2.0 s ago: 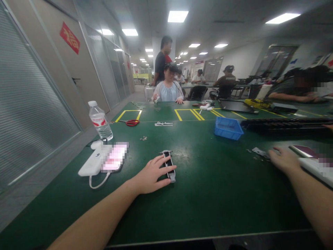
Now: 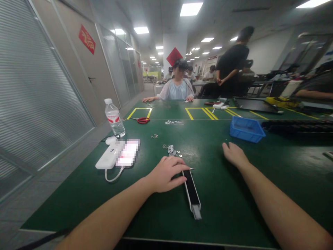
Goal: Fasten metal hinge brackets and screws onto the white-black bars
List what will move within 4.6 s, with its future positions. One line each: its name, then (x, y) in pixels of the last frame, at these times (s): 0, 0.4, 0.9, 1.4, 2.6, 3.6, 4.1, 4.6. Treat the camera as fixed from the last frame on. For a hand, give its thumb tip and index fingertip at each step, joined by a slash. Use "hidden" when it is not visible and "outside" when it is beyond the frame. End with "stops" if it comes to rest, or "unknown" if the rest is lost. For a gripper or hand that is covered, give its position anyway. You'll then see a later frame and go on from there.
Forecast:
pile of metal hinge brackets: (172, 150) (173, 153) (171, 149) (165, 148) (153, 148) (149, 150) stops
left hand: (185, 179)/(189, 170) (173, 161)/(176, 151) (180, 164)/(186, 155) (172, 160)/(173, 155) (156, 149)/(154, 146) (170, 159)/(173, 158) stops
right hand: (223, 144)/(225, 145) (188, 146)/(183, 146) (190, 152)/(187, 151) (188, 163)/(185, 162) (188, 172)/(184, 165) (182, 168)/(179, 167) stops

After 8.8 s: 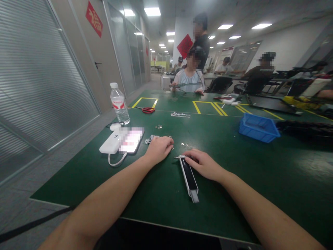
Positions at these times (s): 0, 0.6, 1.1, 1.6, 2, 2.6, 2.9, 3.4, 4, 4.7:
left hand: (172, 147)/(173, 145) (176, 153)/(176, 154) (173, 158)/(174, 159) (173, 161)/(177, 159) (175, 161)/(178, 158) (176, 161)/(178, 157) (176, 160)/(176, 158) (176, 161)/(177, 158) stops

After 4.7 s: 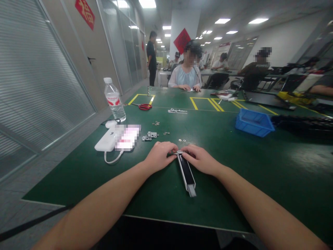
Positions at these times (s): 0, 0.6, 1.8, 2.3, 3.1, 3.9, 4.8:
small metal washer: (185, 140) (185, 140) (185, 140) (188, 148) (188, 149) (190, 152) (188, 153)
right hand: (183, 154)/(179, 154) (183, 154)/(179, 154) (191, 146)/(184, 140) (190, 148)/(188, 148) (191, 149)/(189, 150) (192, 153)/(193, 155) (188, 155)/(189, 154)

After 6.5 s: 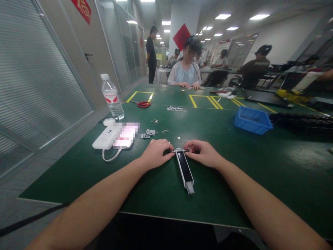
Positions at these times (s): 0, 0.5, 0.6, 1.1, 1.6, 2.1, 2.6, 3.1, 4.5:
left hand: (173, 154)/(173, 153) (174, 153)/(173, 152) (174, 153)/(173, 152) (174, 154)/(173, 153) (175, 159)/(174, 136) (173, 156)/(174, 135) (166, 151)/(174, 145) (166, 151)/(174, 147) (170, 153)/(177, 149)

